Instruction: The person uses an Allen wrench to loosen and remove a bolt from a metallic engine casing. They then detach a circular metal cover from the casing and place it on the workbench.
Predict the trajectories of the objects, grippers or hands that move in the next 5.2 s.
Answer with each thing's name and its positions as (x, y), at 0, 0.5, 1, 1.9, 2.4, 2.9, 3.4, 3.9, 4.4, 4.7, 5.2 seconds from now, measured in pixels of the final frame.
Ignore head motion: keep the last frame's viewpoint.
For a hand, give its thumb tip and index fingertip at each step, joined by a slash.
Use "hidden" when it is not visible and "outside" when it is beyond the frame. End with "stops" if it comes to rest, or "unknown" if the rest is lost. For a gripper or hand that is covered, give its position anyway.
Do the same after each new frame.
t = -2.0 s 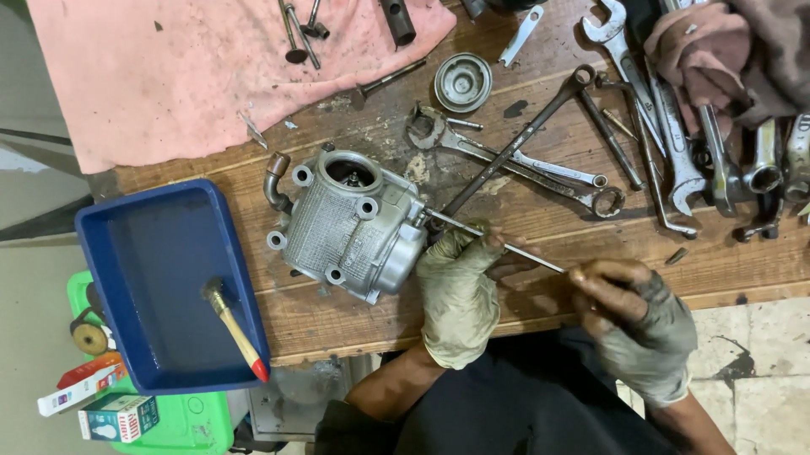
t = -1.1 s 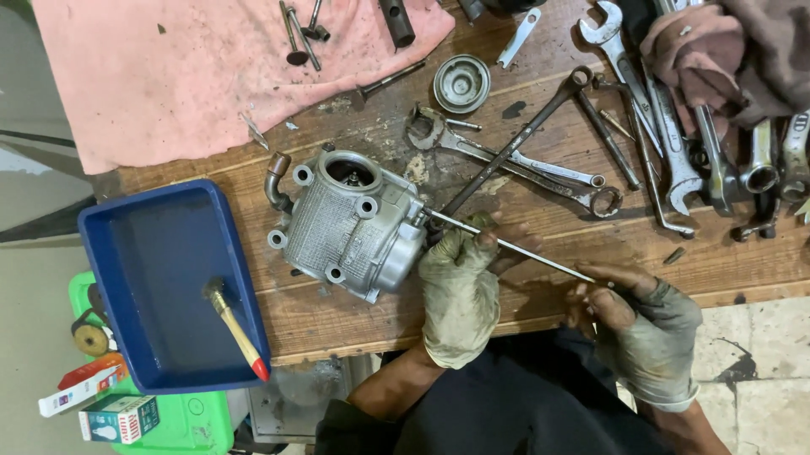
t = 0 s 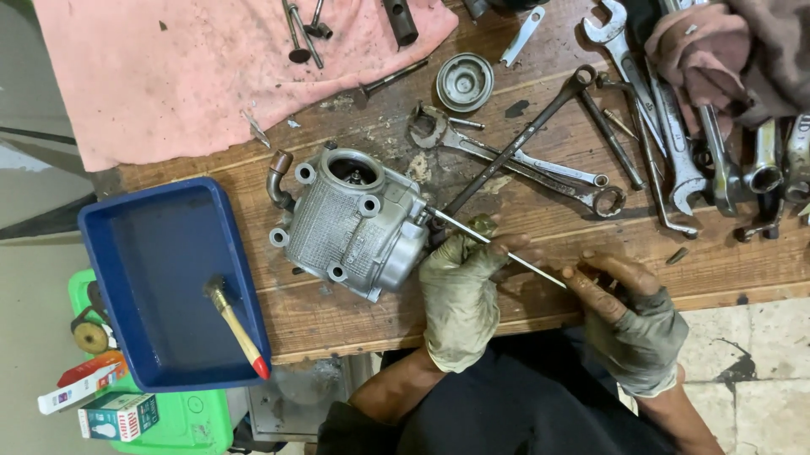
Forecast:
long silver Allen wrench: (511, 255) (522, 254) (513, 248) (511, 248) (506, 251) (509, 259) (531, 291) (528, 282) (519, 280) (516, 275) (511, 263)
small metal bolt: (423, 207) (423, 207) (423, 205) (426, 209) (424, 206) (425, 206) (428, 207) (431, 208) (429, 207) (433, 209) (480, 180)
left hand: (506, 237)/(508, 226) (495, 239)/(503, 220) (499, 235)/(494, 230) (501, 234)/(497, 228) (495, 237)/(497, 229) (485, 234)/(499, 221) (502, 294)/(517, 263) (489, 291)/(493, 280) (502, 289)/(513, 254) (508, 279)/(519, 253) (503, 240)/(511, 225)
right hand: (583, 283)/(570, 275) (618, 323)/(570, 267) (568, 288)/(577, 282) (570, 306)/(593, 275) (566, 293)/(568, 286) (602, 248)/(604, 211) (436, 212)/(455, 223) (433, 224)/(430, 210) (427, 202)/(422, 201) (434, 215)/(433, 210) (534, 142)/(540, 155)

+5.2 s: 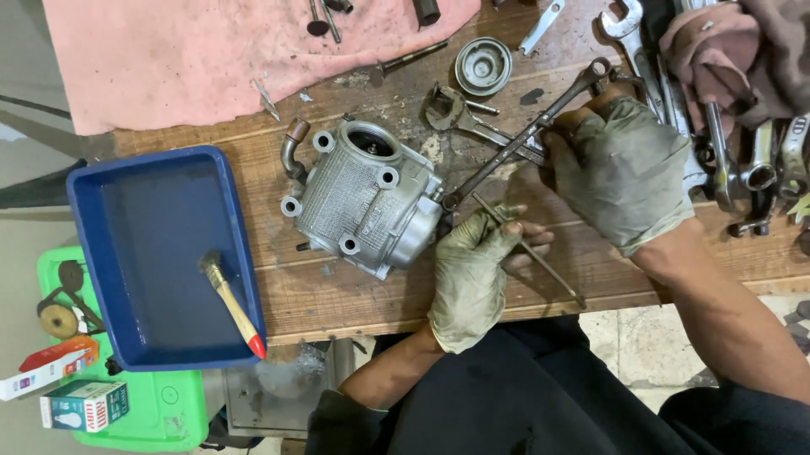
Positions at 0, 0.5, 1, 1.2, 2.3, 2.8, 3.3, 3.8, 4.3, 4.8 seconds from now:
long silver Allen wrench: (526, 246) (520, 246) (526, 211) (481, 187) (437, 183) (512, 193) (538, 219) stops
small metal bolt: (495, 166) (544, 140) stops
left hand: (517, 225)/(524, 212) (513, 238)/(515, 224) (476, 299)/(456, 262) (451, 260)/(392, 209) (469, 246)/(367, 149) (430, 242)/(381, 154) (444, 269)/(391, 171) (415, 262)/(402, 171) (434, 248)/(399, 182) (444, 263)/(401, 177)
right hand: (553, 130)/(557, 144) (573, 269)/(558, 216) (541, 218)/(521, 213) (495, 202)/(485, 194) (457, 190)/(449, 179) (537, 196)/(518, 185) (573, 214)/(560, 218) (444, 277)/(454, 184) (389, 276)/(429, 190) (391, 269)/(431, 195)

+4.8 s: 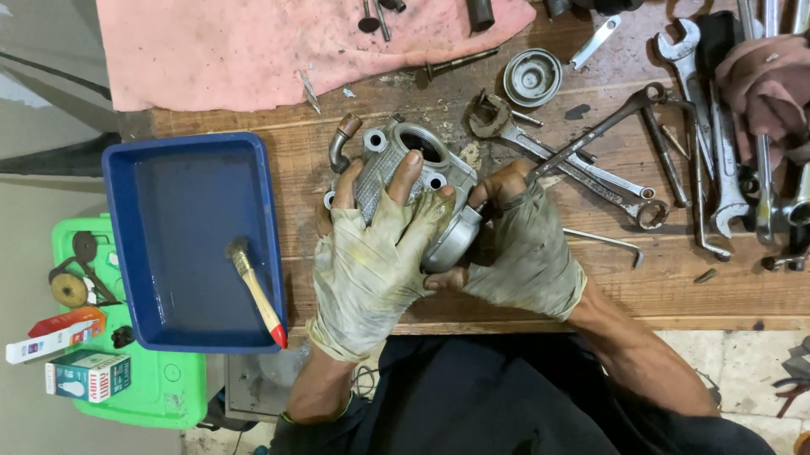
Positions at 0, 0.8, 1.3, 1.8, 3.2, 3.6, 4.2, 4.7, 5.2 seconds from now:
circular metal cover: (453, 239) (455, 237) (456, 236) (454, 237) (457, 259) (454, 264) (446, 282) (454, 283) (459, 283)
left hand: (482, 272)/(448, 184) (417, 262)/(458, 196) (438, 260)/(457, 194) (433, 293)/(333, 224) (459, 237)/(388, 180) (448, 252)/(376, 184) (411, 326)/(337, 279) (410, 311)/(355, 264) (427, 305)/(390, 268)
right hand: (429, 274)/(477, 204) (424, 273)/(477, 203) (429, 270)/(478, 203) (439, 279)/(474, 201) (465, 257)/(475, 260) (451, 261)/(479, 261) (488, 286)/(492, 283) (477, 296)/(491, 288) (480, 289)/(500, 286)

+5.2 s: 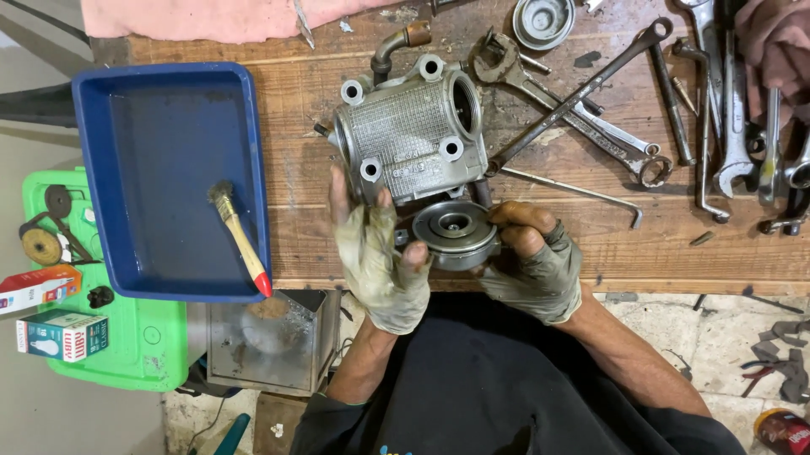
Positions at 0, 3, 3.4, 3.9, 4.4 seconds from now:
left hand: (421, 243)/(383, 198) (427, 196)/(401, 149) (416, 181)/(396, 130) (429, 185)/(392, 132) (432, 186)/(398, 132)

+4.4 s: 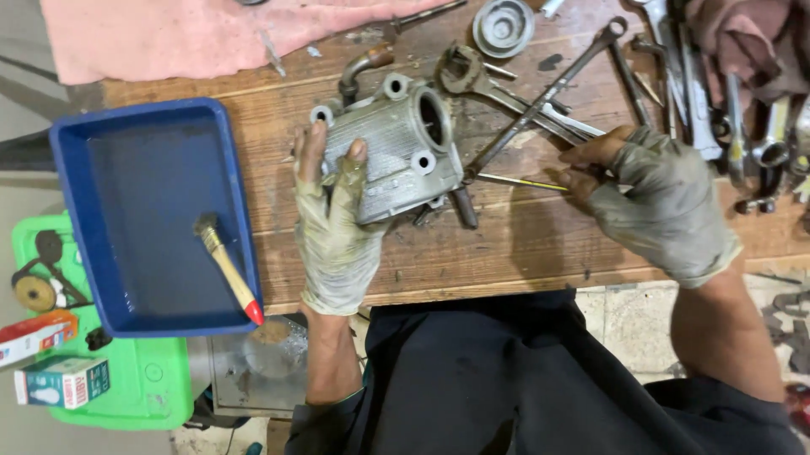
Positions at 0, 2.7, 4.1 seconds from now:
long dark socket wrench: (544, 100) (549, 147) (521, 199)
left hand: (407, 196)/(361, 147) (413, 198)/(364, 148) (404, 195)/(375, 156)
right hand: (556, 180)/(557, 169) (553, 149)/(553, 157) (482, 202)/(464, 187)

